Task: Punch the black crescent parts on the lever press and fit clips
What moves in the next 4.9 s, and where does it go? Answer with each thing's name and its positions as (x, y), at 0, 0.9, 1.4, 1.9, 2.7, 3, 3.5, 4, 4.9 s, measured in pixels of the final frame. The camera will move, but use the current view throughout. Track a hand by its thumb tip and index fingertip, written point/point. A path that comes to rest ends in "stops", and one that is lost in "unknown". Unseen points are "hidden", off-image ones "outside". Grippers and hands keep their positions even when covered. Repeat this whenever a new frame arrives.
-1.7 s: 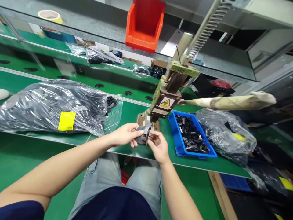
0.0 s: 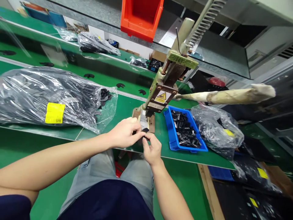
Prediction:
tape-wrapped press lever handle: (227, 96) (227, 96) (227, 96) (227, 96) (227, 96) (227, 96) (226, 97) (181, 127) (180, 123)
black crescent pair with clip: (143, 134) (179, 114) hidden hidden hidden hidden hidden hidden hidden
small black clip: hidden hidden hidden hidden (154, 141) (149, 142) (143, 118) (145, 119) hidden
left hand: (144, 133)/(136, 135) (130, 132)/(127, 136) (130, 134)/(127, 137) (130, 136)/(127, 139) (145, 146)/(146, 141) (145, 146)/(148, 143) (139, 119)/(141, 119) (141, 120)/(144, 120) (111, 104)/(109, 102)
right hand: (143, 140)/(142, 137) (181, 109)/(182, 110) unknown

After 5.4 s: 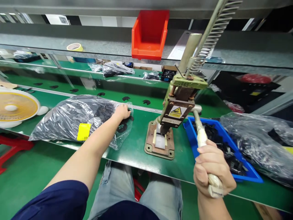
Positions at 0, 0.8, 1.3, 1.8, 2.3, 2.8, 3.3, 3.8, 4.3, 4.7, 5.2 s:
pile of black crescent parts: (123, 121) (129, 125) stops
black crescent part: hidden hidden hidden (135, 152) (134, 159) (143, 138) (157, 133) (158, 132) (160, 135) stops
black crescent part: hidden hidden hidden hidden hidden hidden hidden hidden hidden (145, 123) (149, 117)
left hand: (131, 112)/(126, 108) (140, 128)/(137, 121) (128, 147)/(129, 143) (134, 160)/(137, 151) (135, 159)/(137, 159) (146, 138)/(142, 141) (161, 133)/(155, 133) (162, 134)/(159, 133) (148, 124)/(147, 124) (143, 123)/(146, 120) (145, 118)/(148, 117)

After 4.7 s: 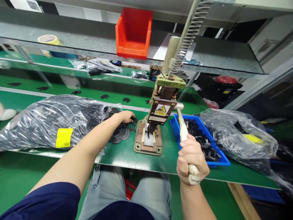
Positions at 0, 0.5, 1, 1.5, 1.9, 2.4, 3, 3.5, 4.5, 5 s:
tape-wrapped press lever handle: (185, 137) (184, 137) (184, 137) (183, 136) (183, 136) (192, 139) (230, 109) stops
small black clip: hidden hidden hidden hidden hidden hidden (149, 147) (150, 154) (153, 158) hidden
black crescent part: (149, 131) (149, 131) (149, 131) (149, 131) (149, 131) (148, 133) (143, 148) (144, 155) (150, 164) hidden
black crescent part: (134, 121) (138, 115) (133, 132) (142, 126) (143, 127) (143, 131) (137, 145) (139, 151) (147, 155) hidden
left hand: (132, 121)/(135, 118) (134, 117)/(137, 115) (133, 135)/(132, 135) (145, 130)/(140, 131) (146, 130)/(141, 130) (147, 131)/(141, 131) (142, 144)/(134, 146) (146, 150)/(137, 152) (151, 155)/(145, 155) (139, 158)/(133, 162)
right hand: (181, 156)/(181, 161) (181, 155)/(181, 161) (180, 155)/(181, 161) (179, 155)/(181, 161) (180, 155)/(182, 161) (189, 151)/(194, 148) (145, 151)/(147, 144) (145, 154)/(145, 152) (158, 159)/(155, 158) (187, 109)/(190, 108)

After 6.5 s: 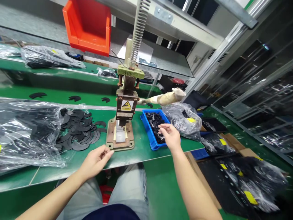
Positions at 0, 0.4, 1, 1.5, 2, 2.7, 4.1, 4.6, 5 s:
tape-wrapped press lever handle: (165, 98) (165, 98) (165, 98) (165, 98) (156, 120) (147, 124) stops
small black clip: (160, 127) (124, 152) (121, 154) (118, 129) (121, 128) hidden hidden hidden hidden
black crescent part: hidden hidden hidden hidden hidden (82, 124) (117, 125) (118, 125) (119, 129)
left hand: (113, 152)/(110, 156) (124, 155)/(126, 150) (121, 152)/(118, 154) (115, 131)/(114, 131) (118, 128)/(119, 129) (85, 129)/(84, 122) (121, 126)/(114, 127) (121, 127)/(118, 127) (119, 127)/(117, 126)
right hand: (160, 127)/(159, 125) (129, 149)/(129, 145) (124, 151)/(122, 149) (158, 117)/(158, 109) (149, 122)/(153, 128) (143, 137)/(145, 141) stops

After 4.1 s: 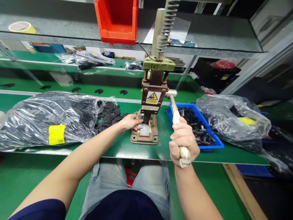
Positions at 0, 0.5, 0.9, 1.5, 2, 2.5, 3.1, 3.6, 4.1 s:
black crescent part: hidden hidden hidden (128, 115) (130, 114) (126, 118) (135, 119) (139, 118) (139, 119)
left hand: (146, 121)/(138, 122) (145, 123)/(142, 122) (143, 122)/(141, 121) (126, 117)/(128, 113) (127, 116)/(128, 115) (124, 119)/(127, 118) (137, 121)/(135, 121) (141, 120)/(136, 122) (142, 121)/(136, 122)

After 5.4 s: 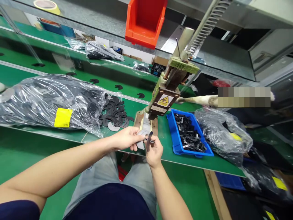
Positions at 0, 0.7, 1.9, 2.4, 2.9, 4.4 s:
small black clip: (152, 141) (149, 142) (157, 145) hidden hidden hidden
black crescent part: (149, 141) (145, 141) (150, 149) hidden hidden hidden
black crescent part: (142, 139) (142, 142) (150, 143) hidden hidden hidden
left hand: (149, 138)/(141, 140) (145, 137)/(137, 141) (151, 143)/(145, 144) (140, 144)/(134, 147) (140, 143)/(135, 147) (140, 147)/(135, 149)

